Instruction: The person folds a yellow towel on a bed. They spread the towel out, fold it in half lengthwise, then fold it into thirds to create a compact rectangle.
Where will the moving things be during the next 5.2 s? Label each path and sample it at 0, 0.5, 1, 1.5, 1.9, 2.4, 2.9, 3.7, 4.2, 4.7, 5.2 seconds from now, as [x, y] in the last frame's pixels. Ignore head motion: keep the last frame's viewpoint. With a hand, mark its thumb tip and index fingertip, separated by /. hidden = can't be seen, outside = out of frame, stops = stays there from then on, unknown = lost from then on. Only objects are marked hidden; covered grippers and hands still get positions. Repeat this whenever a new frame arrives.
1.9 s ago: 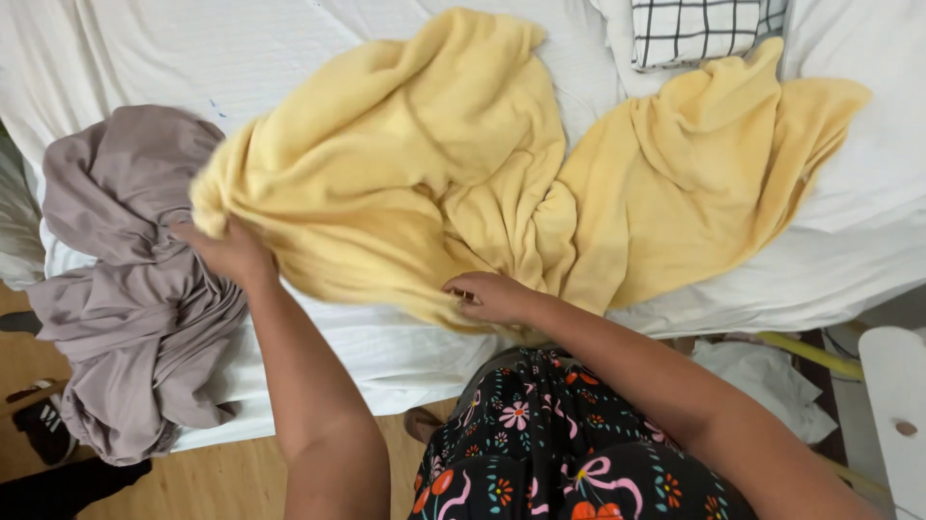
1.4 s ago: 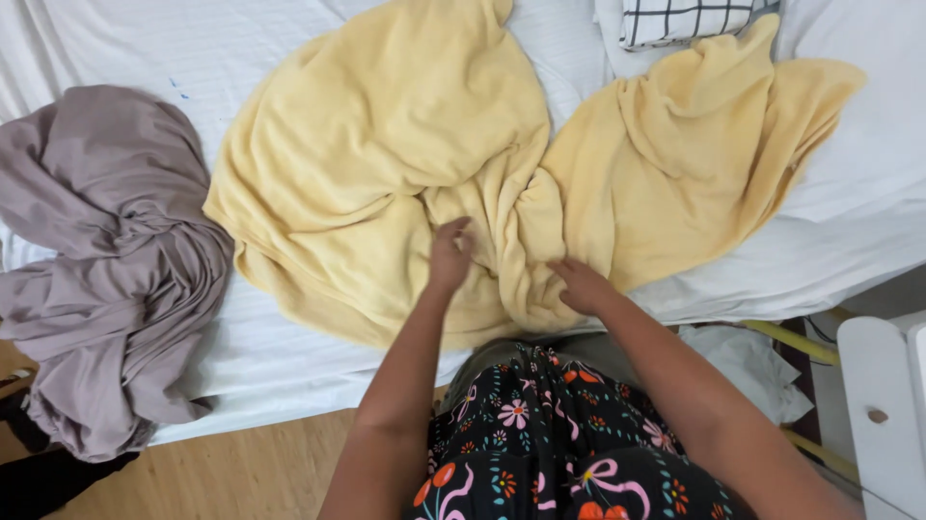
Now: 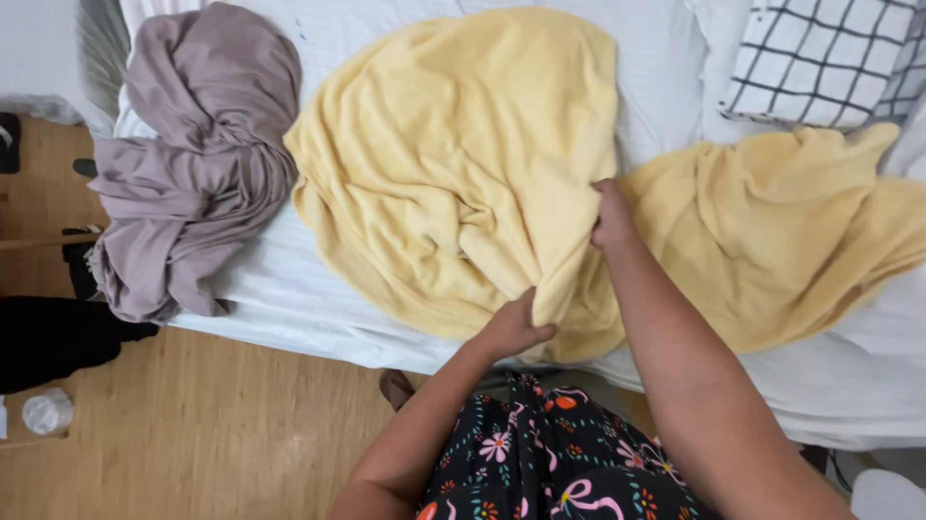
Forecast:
yellow towel: [557, 217] [536, 249] [539, 273] [527, 259] [525, 273] [544, 265] [642, 274] [717, 265] [644, 281] [685, 217] [872, 181]
left hand: [556, 325]/[542, 283] [444, 278]/[449, 294] [449, 297]/[439, 310] [461, 291]/[452, 288] [446, 322]/[453, 325] [482, 302]/[493, 296] [262, 210]/[327, 145] [566, 207]/[546, 155] [694, 302]/[644, 199] [858, 175]/[893, 165] unknown
right hand: [590, 180]/[574, 172] [335, 179]/[342, 134] [584, 253]/[579, 228] [564, 239]/[555, 208] [565, 246]/[557, 201] [562, 260]/[577, 243] outside outside [794, 214]/[753, 158] [702, 293]/[649, 312] [860, 217]/[795, 175]

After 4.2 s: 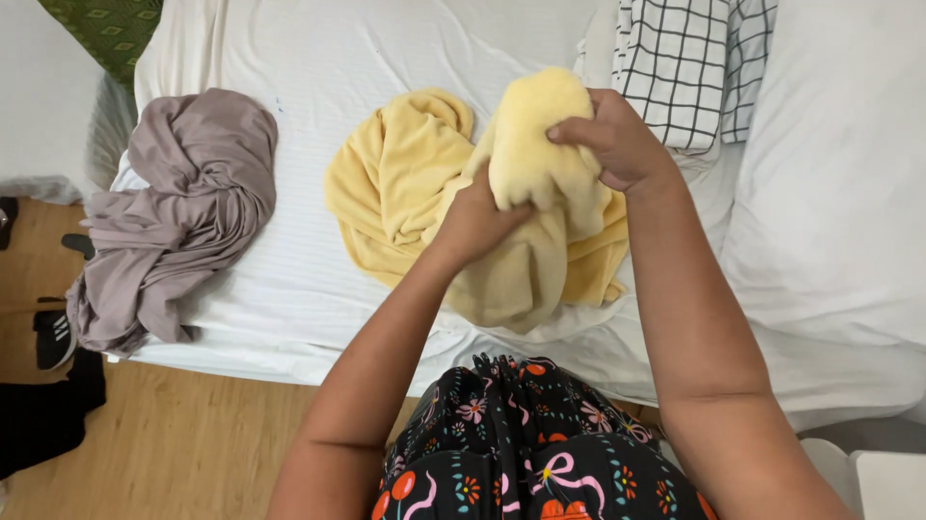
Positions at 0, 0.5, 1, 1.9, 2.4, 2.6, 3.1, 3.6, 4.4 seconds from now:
yellow towel: [499, 202] [546, 189] [563, 92] [551, 185] [484, 236] [455, 256] [443, 117] [457, 172] [503, 177]
left hand: [532, 212]/[497, 157] [575, 103]/[600, 103] outside [477, 230]/[491, 223] [360, 313]/[394, 251] [346, 327]/[372, 257] [388, 230]/[407, 188] [449, 270]/[453, 255] [450, 280]/[449, 256]
right hand: [556, 132]/[538, 113] [593, 273]/[563, 303] [645, 172]/[613, 160] [587, 211]/[555, 207] [548, 130]/[533, 118] [521, 69]/[504, 70] outside [537, 250]/[493, 266] [596, 253]/[587, 243]

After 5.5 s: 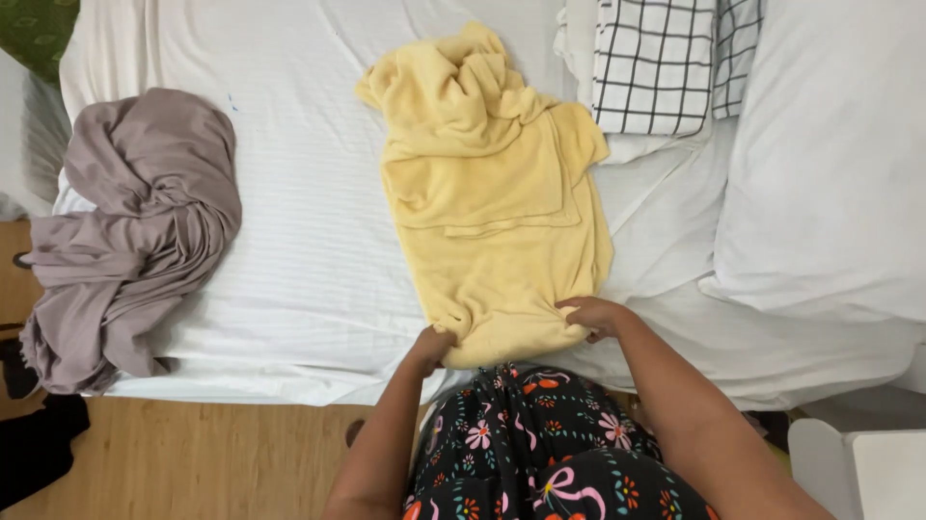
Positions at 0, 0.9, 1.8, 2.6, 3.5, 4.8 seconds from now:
yellow towel: [492, 209] [487, 177] [596, 199] [584, 181] [601, 179] [559, 207]
left hand: [457, 333]/[456, 328] [462, 303]/[459, 293] [565, 322]/[574, 322] [510, 226]/[499, 211] [500, 196]/[501, 205] [369, 212]/[376, 198]
right hand: [566, 320]/[554, 303] [584, 264]/[603, 239] [707, 256]/[707, 218] [545, 256]/[548, 222] [507, 271]/[536, 229] [553, 300]/[553, 276]

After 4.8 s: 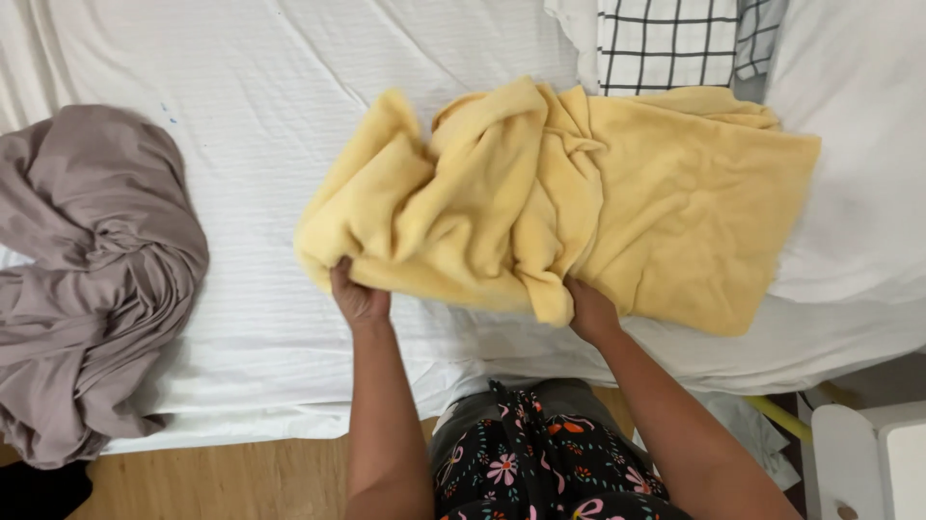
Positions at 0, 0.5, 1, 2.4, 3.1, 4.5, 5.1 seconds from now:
yellow towel: [564, 209] [560, 216] [561, 206] [573, 201] [550, 199] [483, 195] [486, 203]
left hand: [343, 256]/[348, 230] [364, 273]/[340, 260] [447, 201]/[411, 155] [398, 245]/[400, 242] [472, 287]/[454, 247] [374, 274]/[358, 238] [343, 279]/[310, 300]
right hand: [564, 307]/[561, 278] [526, 309]/[549, 256] [540, 284]/[551, 246] [541, 291]/[552, 254] [541, 276]/[551, 248] [378, 146]/[389, 101] [444, 285]/[429, 251]

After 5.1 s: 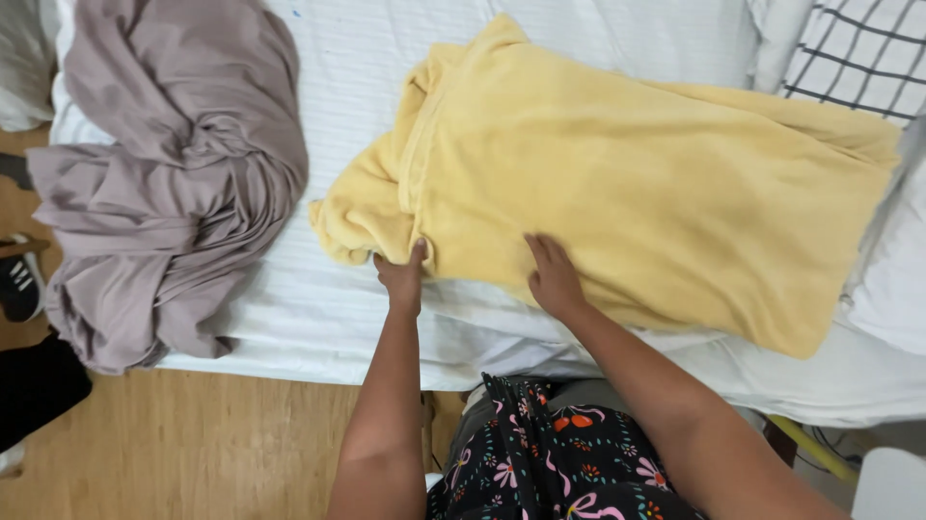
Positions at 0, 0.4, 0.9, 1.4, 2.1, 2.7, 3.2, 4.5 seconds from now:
yellow towel: [608, 195] [623, 200] [772, 222] [754, 205] [760, 204] [793, 217] [763, 217] [735, 203]
left hand: [424, 243]/[378, 256] [429, 225]/[427, 212] [643, 172]/[622, 158] [675, 267]/[687, 236] [613, 282]/[596, 261] [615, 279]/[617, 257] [651, 290]/[656, 267] [592, 299]/[593, 272]
right hand: [537, 274]/[530, 234] [575, 297]/[580, 257] [668, 304]/[697, 272] [755, 319]/[780, 299] [735, 298]/[740, 269] [802, 255]/[816, 235] [801, 309]/[837, 287] [754, 319]/[749, 295]

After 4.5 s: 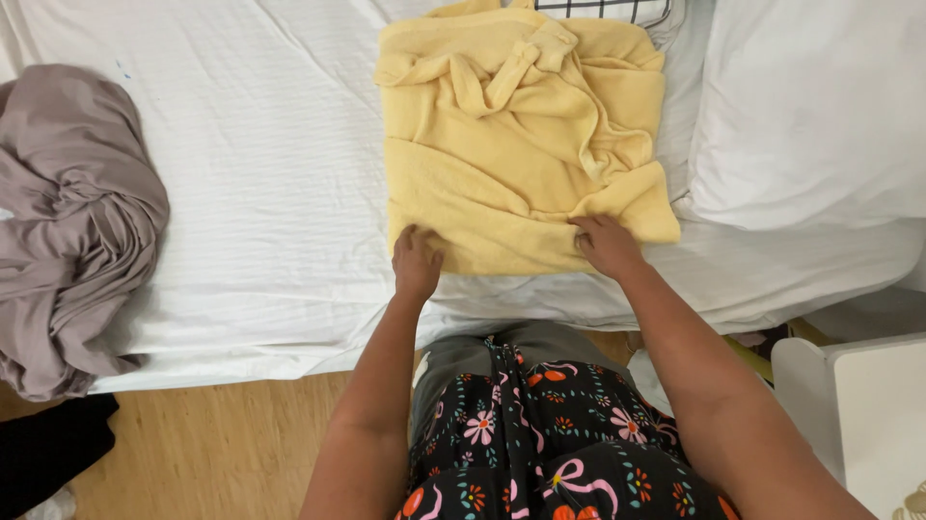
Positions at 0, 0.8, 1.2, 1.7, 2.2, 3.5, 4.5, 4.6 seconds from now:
yellow towel: [525, 144] [532, 154] [512, 184] [514, 180] [518, 170] [511, 170] stops
left hand: [445, 261]/[437, 237] [422, 252]/[428, 240] [402, 296]/[388, 283] [448, 240]/[442, 202] [449, 235]/[411, 192] [422, 270]/[416, 272] [409, 253]/[376, 230] [411, 247]/[398, 224]
right hand: [580, 240]/[573, 220] [564, 248]/[552, 214] [551, 286]/[530, 241] [518, 192]/[530, 144] [598, 137]/[600, 124] [433, 164]/[428, 109] [469, 165]/[462, 149] [478, 213]/[475, 200]

